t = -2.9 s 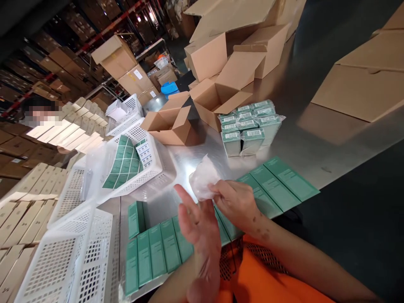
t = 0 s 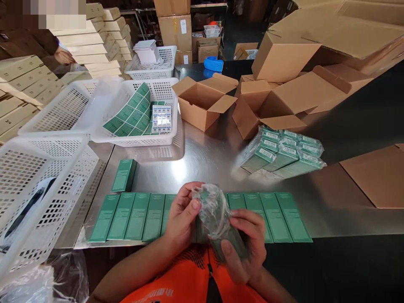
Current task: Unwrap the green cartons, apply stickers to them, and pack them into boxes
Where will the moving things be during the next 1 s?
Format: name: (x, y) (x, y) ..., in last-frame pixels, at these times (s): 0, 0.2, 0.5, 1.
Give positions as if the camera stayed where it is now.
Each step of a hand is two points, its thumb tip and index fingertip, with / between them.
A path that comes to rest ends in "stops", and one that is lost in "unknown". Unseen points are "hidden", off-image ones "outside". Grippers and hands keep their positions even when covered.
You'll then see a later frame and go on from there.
plastic-wrapped green carton: (219, 222) (225, 222) (224, 220) (229, 220)
left hand: (197, 199)/(201, 189) (206, 207)/(219, 214) (190, 187)/(201, 189) (207, 212)/(200, 216)
right hand: (230, 237)/(233, 218) (233, 239)/(241, 208) (251, 231)/(233, 205) (248, 226)/(235, 205)

